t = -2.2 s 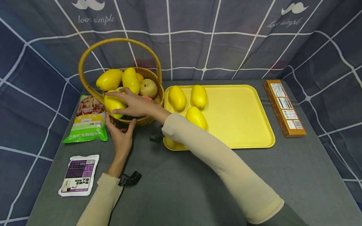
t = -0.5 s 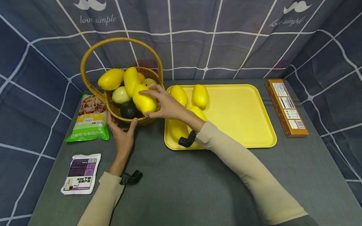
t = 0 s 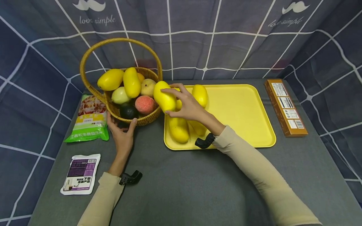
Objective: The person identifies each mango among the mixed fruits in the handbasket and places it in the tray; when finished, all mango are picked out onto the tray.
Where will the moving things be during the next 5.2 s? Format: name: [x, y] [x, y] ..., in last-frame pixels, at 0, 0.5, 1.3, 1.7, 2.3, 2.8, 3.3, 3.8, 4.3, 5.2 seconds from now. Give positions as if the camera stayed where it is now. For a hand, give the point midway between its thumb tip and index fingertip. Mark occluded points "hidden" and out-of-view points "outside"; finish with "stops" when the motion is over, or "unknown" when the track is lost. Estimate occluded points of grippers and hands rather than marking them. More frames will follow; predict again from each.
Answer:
yellow mango: [165, 97] [195, 90] [217, 93] stops
right hand: [162, 101] [193, 94] [215, 94] [215, 95] unknown

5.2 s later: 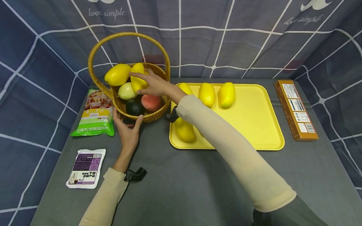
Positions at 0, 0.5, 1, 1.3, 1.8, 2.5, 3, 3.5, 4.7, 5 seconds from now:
yellow mango: [139, 78] [138, 78] [141, 77] [145, 78] [153, 82] [172, 88] [194, 83] [219, 83] [245, 93] [246, 94]
right hand: [130, 82] [132, 86] [135, 83] [139, 83] [148, 89] [169, 95] [191, 91] [217, 89] [245, 97] [246, 98]

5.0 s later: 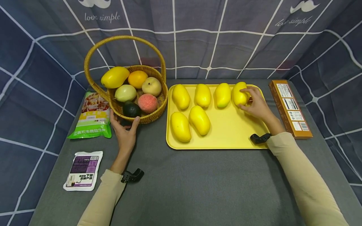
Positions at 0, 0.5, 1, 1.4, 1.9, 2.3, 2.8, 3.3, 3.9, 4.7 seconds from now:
right hand: [241, 98] [242, 98] [235, 92] [209, 87] [173, 88] [154, 91] [136, 83] [120, 79] [107, 79] [106, 81]

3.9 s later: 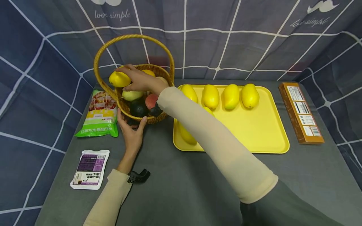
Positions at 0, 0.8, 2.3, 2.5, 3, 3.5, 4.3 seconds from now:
yellow mango: [121, 78] [121, 78] [142, 81] [145, 83] [158, 89] [175, 95] [210, 109]
right hand: [116, 78] [114, 80] [136, 85] [140, 88] [154, 95] [172, 100] [209, 115]

